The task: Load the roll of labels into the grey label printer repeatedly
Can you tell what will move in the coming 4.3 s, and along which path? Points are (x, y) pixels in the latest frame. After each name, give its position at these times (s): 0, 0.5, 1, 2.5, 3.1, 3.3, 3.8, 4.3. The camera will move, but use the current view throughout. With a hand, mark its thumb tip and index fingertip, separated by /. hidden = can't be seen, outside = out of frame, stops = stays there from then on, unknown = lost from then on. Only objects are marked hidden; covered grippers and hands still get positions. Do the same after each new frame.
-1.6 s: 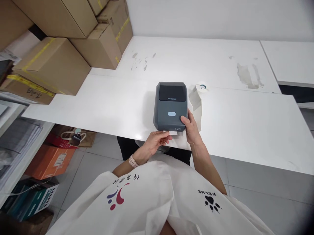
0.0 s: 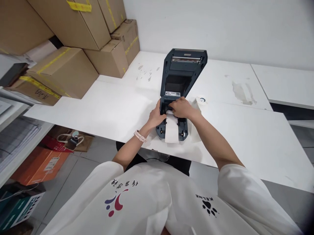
small narrow label roll: (171, 115) (195, 110) hidden (211, 117) stops
large wide label roll: (201, 103) (201, 103) (201, 103) (171, 108) (171, 112) stops
left hand: (166, 117)/(159, 100) (162, 116)/(160, 100) (162, 116)/(160, 100) (162, 116)/(160, 100) (164, 114)/(161, 100) (167, 115)/(160, 103) (168, 121)/(160, 108) (169, 138)/(156, 121)
right hand: (174, 110)/(171, 109) (192, 118)/(187, 110) unknown

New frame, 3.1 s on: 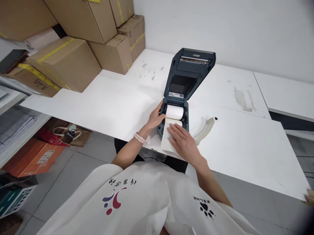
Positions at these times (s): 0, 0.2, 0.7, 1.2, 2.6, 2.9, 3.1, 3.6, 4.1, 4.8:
grey label printer: (177, 101) (177, 101) (177, 101) (177, 103) hidden (176, 117) (177, 116) (177, 117) (177, 117) (178, 101)
left hand: (166, 114)/(163, 100) (169, 115)/(162, 102) (169, 122)/(162, 108) (170, 139)/(157, 121) (166, 142)/(161, 146) (171, 144)/(160, 149) (166, 143)/(155, 150) (163, 125)/(162, 114) (161, 128)/(159, 116) (164, 114)/(162, 104)
right hand: (170, 138)/(166, 125) (169, 141)/(166, 127) (168, 142)/(166, 128) (227, 51)/(207, 51) unknown

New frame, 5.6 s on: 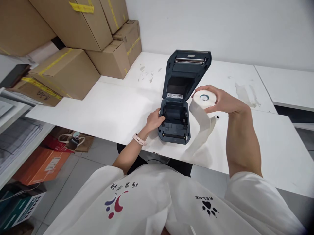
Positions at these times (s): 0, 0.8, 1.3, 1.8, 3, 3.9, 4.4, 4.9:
grey label printer: (176, 104) (176, 103) (177, 102) (176, 103) (177, 104) (176, 119) stops
small narrow label roll: (214, 120) (215, 119) (174, 112) (172, 118) (174, 118) hidden hidden hidden
left hand: (163, 117)/(163, 110) (163, 118)/(163, 109) (163, 118)/(164, 110) (166, 116)/(163, 109) (174, 138)/(159, 118) (172, 129)/(164, 118) (175, 143)/(169, 153) (154, 128)/(155, 123)
right hand: (200, 112)/(194, 91) (214, 124)/(210, 116) (172, 117)/(167, 113) (172, 129)/(166, 125) (206, 61)/(200, 52) (183, 128)/(189, 115) (184, 128)/(194, 116) (172, 136)/(173, 126)

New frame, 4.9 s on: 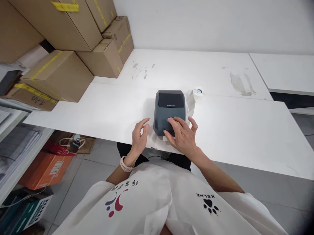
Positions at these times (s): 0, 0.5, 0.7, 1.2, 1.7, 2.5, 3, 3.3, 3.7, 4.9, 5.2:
grey label printer: (170, 112) (172, 101) (170, 97) (169, 96) (170, 96) (170, 97) (169, 94) (168, 97) (170, 97) (170, 112) (170, 112)
small narrow label roll: hidden (168, 112) (168, 112) (166, 114) (214, 112) stops
large wide label roll: (197, 95) (197, 95) (197, 95) (197, 95) (197, 95) (207, 91) (168, 107) (168, 109) (169, 108) hidden hidden
left hand: (148, 124)/(150, 119) (155, 101)/(150, 87) (163, 109)/(155, 97) (159, 114)/(154, 98) (163, 112)/(157, 97) (162, 110)/(155, 97) (161, 111)/(155, 97) (161, 110)/(156, 97) (175, 125)/(175, 114) (160, 118)/(154, 110) (165, 121)/(158, 113)
right hand: (166, 130)/(166, 120) (193, 94)/(202, 76) (180, 80)/(184, 61) (170, 116)/(163, 114) (211, 116)/(211, 112) (199, 89)/(195, 85) (167, 115)/(164, 107) (170, 87)/(170, 87) unknown

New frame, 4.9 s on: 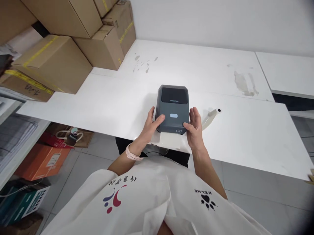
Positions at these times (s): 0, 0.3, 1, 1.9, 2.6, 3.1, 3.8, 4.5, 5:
grey label printer: (173, 109) (173, 109) (173, 110) (173, 110) (174, 95) (173, 92) stops
small narrow label roll: (215, 113) (215, 113) (215, 113) (215, 113) (215, 113) (215, 113) (215, 113) (214, 110) (169, 106)
large wide label roll: hidden hidden hidden hidden (172, 105) (170, 105) (207, 91) stops
left hand: (162, 114)/(156, 106) (167, 118)/(160, 110) (168, 139)/(159, 147) (158, 124)/(155, 111) (162, 100)/(159, 87) (158, 109)/(159, 101) stops
right hand: (183, 123)/(192, 108) (182, 120)/(184, 109) (181, 121)/(183, 110) (191, 124)/(191, 113) (197, 88)/(216, 62) (170, 113)/(163, 94) (203, 97)/(204, 85) (211, 114)/(209, 110) (167, 107)/(163, 103)

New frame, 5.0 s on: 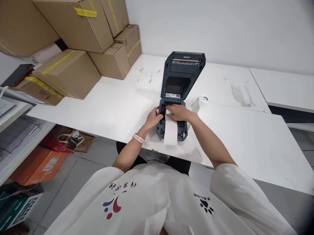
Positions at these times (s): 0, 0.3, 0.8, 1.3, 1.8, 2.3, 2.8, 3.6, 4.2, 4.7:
grey label printer: (174, 101) (174, 102) (174, 102) (174, 102) (174, 102) (173, 116) (173, 116) (174, 116) (176, 109) (174, 102)
left hand: (161, 116)/(161, 107) (164, 115)/(161, 107) (166, 114)/(162, 107) (169, 115)/(162, 107) (170, 137)/(156, 120) (168, 122)/(157, 112) (164, 128)/(157, 121) (160, 138)/(158, 145) (156, 103)/(159, 96) (166, 115)/(161, 108)
right hand: (168, 113)/(165, 110) (169, 119)/(165, 116) (172, 137)/(166, 130) (169, 144)/(169, 134) (215, 51)/(195, 52) (182, 124)/(190, 112) (181, 126)/(185, 113) (171, 131)/(171, 120) (198, 111)/(205, 93) (180, 94)/(175, 86)

